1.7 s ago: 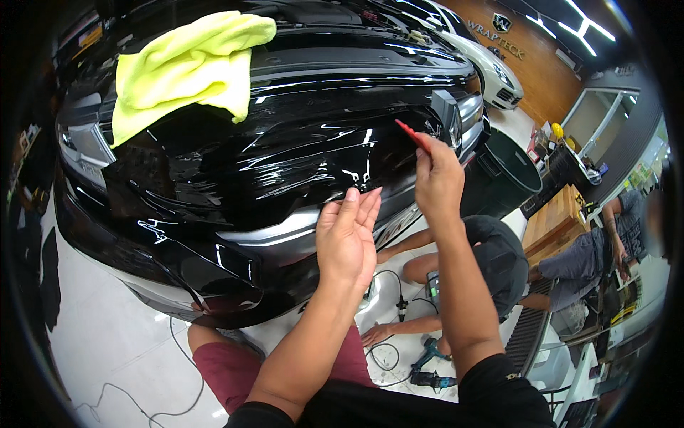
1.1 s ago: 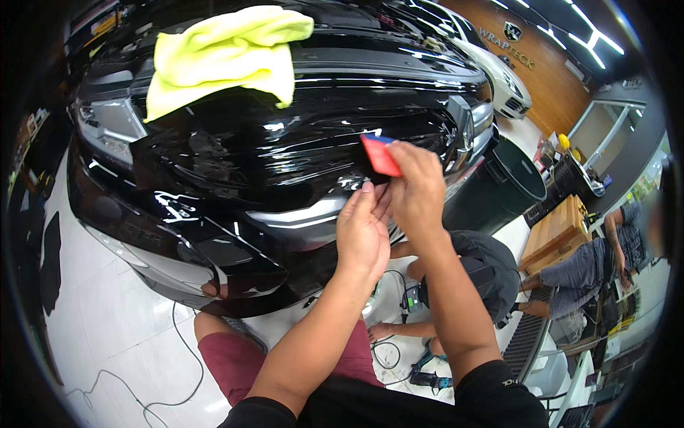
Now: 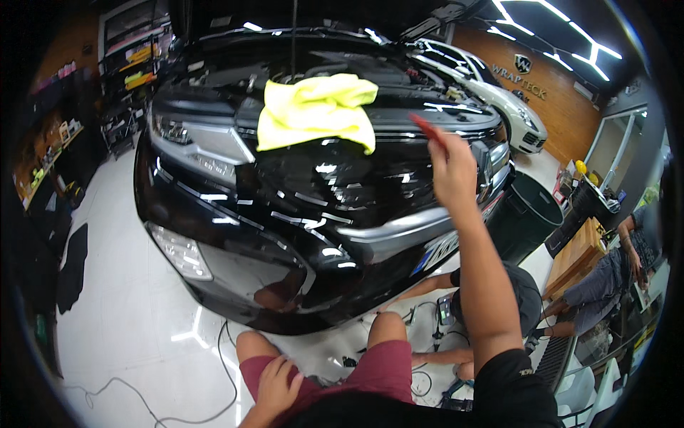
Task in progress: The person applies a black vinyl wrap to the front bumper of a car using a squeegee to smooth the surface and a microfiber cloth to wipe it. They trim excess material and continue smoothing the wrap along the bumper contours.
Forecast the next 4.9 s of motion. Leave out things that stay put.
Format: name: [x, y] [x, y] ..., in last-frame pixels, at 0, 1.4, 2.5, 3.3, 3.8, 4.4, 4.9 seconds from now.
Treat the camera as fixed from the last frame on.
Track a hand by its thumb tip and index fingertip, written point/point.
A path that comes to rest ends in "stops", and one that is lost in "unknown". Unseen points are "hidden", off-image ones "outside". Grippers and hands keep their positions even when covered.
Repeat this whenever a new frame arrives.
red squeegee with blue edge: [429, 131] [399, 107] stops
yellow microfiber cloth: [316, 110] [316, 110] [302, 113] [240, 80] [233, 84] stops
slim snap-off utility knife: hidden hidden hidden [313, 129] [350, 52] [422, 331] [406, 357]
left hand: [302, 379]/[294, 362] [282, 412]/[264, 401] [260, 81]/[266, 74] [226, 106]/[229, 80] [280, 223]/[282, 194] [280, 199]/[280, 177] [283, 198]/[285, 176]
right hand: [425, 145]/[422, 131] [403, 389]/[399, 389] [390, 372]/[403, 372] [338, 123]/[330, 123] [360, 55]/[352, 52] [415, 356]/[411, 330] [400, 379]/[400, 355]

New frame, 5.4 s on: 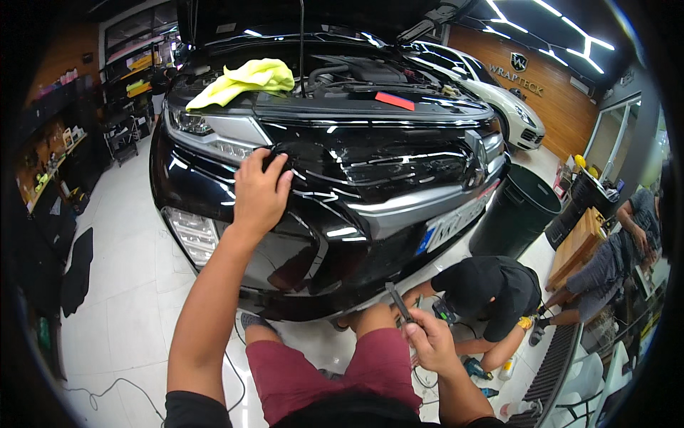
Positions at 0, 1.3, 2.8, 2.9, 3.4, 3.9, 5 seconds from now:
slim snap-off utility knife: [401, 306] [311, 259] [363, 193] [365, 193] [286, 232] [176, 359] [254, 338]
left hand: [287, 175]/[284, 155] [235, 273]/[238, 277] [280, 173]/[283, 164] [282, 173]/[285, 164] [272, 231]/[276, 221] [158, 353]/[166, 350] [256, 360]/[255, 340]
right hand: [408, 325]/[403, 308] [333, 271]/[324, 259] [374, 212]/[371, 197] [376, 210]/[374, 199] [304, 244]/[297, 238] [221, 374]/[223, 375] [263, 321]/[257, 318]

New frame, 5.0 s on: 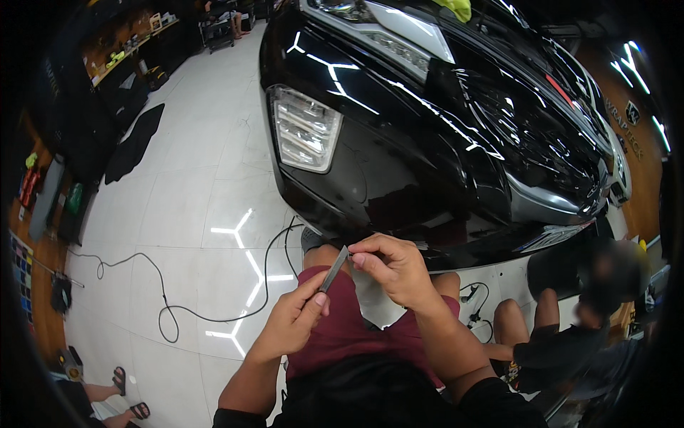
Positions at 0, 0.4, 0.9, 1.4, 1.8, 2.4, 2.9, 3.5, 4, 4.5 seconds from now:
slim snap-off utility knife: [333, 271] [303, 288] [264, 301] [261, 293] [258, 275] [227, 264] [252, 264] [436, 168] [511, 151] [505, 131]
left hand: [322, 296]/[328, 271] [296, 310]/[301, 282] [260, 312]/[272, 301] [262, 304]/[264, 296] [250, 271]/[251, 268] [221, 262]/[221, 257] [242, 261]/[244, 259] [429, 182]/[424, 150] [443, 117]/[449, 81] [447, 112]/[456, 81]
right hand: [357, 256]/[350, 248] [320, 270]/[314, 264] [270, 275]/[268, 277] [294, 267]/[292, 270] [292, 277]/[295, 281] [267, 272]/[260, 268] [276, 285]/[264, 262] [453, 204]/[452, 179] [522, 176]/[525, 171] [513, 157]/[522, 144]

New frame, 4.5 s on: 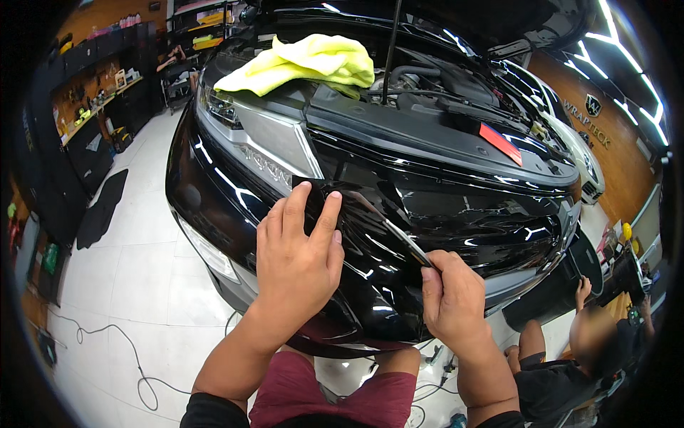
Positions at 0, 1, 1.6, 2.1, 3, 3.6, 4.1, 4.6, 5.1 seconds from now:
slim snap-off utility knife: [407, 242] [377, 237] [375, 239] [394, 240] [428, 241] [444, 227] [458, 230] [472, 230] [480, 225]
black vinyl wrap sheet: [444, 227] [436, 229] [434, 225] [426, 222] [415, 228] [429, 240] [431, 243] [429, 247] [438, 246]
left hand: [329, 235]/[335, 197] [320, 226]/[330, 190] [314, 224]/[329, 191] [311, 225]/[330, 191] [337, 235]/[349, 207] [405, 261]/[413, 227] [398, 255]/[409, 227] [381, 249]/[400, 228] [441, 204]/[448, 188]
right hand: [419, 271]/[428, 258] [394, 285]/[393, 243] [394, 284]/[390, 247] [426, 284]/[414, 246] [460, 279]/[450, 243] [488, 263]/[470, 234] [496, 257]/[479, 233] [511, 255]/[492, 232] [512, 244]/[498, 223]

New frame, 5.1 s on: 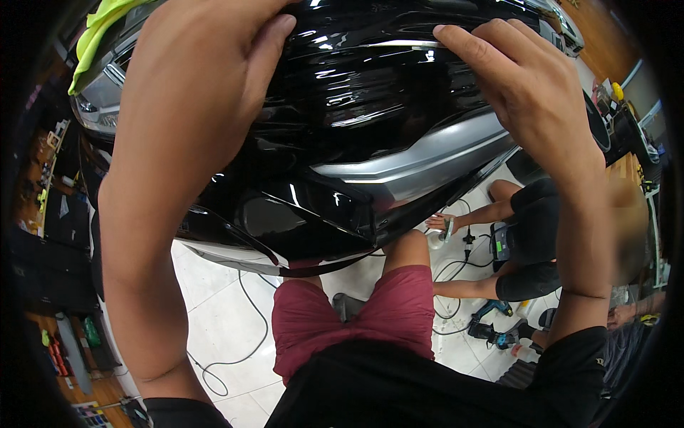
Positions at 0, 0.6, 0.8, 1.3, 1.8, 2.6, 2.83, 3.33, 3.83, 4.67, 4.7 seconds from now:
slim snap-off utility knife: [410, 44] [473, 48] [487, 42] [504, 38] [523, 36] [537, 12] outside hidden hidden hidden hidden
black vinyl wrap sheet: [358, 96] [365, 99] [366, 99] [371, 95] [376, 95] [374, 89] [371, 89] [374, 86] [378, 85] [388, 82] [387, 83]
left hand: [285, 24]/outside [294, 23]/[294, 5] [295, 22]/[299, 4] [297, 25]/[293, 7] [289, 25]/[279, 18] [328, 19]/[319, 21] [330, 19]/[321, 22] [336, 19]/[324, 22] [336, 17]/[325, 20] [345, 23]/[331, 15] [348, 23]/[332, 11]
right hand: [482, 64]/[437, 29] [487, 68]/[449, 36] [492, 68]/[455, 35] [489, 69]/[468, 41] [497, 66]/[476, 38] [500, 52]/[480, 21] [509, 38]/[470, 2] [513, 18]/outside [544, 17]/outside unknown

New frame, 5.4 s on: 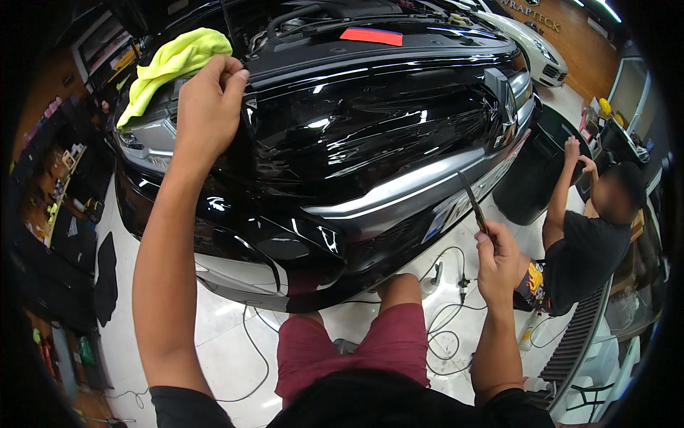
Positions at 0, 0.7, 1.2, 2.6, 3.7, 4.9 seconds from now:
red squeegee with blue edge: [372, 36] [372, 36] [372, 36] [472, 92] [343, 170] [279, 188]
slim snap-off utility knife: [476, 209] [433, 319] [406, 4] [331, 28] stops
black vinyl wrap sheet: [369, 139] [369, 139] [369, 139] [335, 144] [416, 126] [334, 139]
black vinyl offcut strip: [242, 123] [79, 128] hidden hidden hidden hidden
left hand: [246, 72]/[237, 75] [64, 93]/[63, 94] [239, 348]/[237, 345] [215, 169]/[216, 148] [365, 112]/[363, 111] [198, 158]/[202, 142]
right hand: [483, 237]/[480, 227] [437, 327]/[433, 329] [429, 18]/[423, 15] [485, 85]/[473, 79] [367, 178]/[357, 160] [325, 202]/[309, 175]

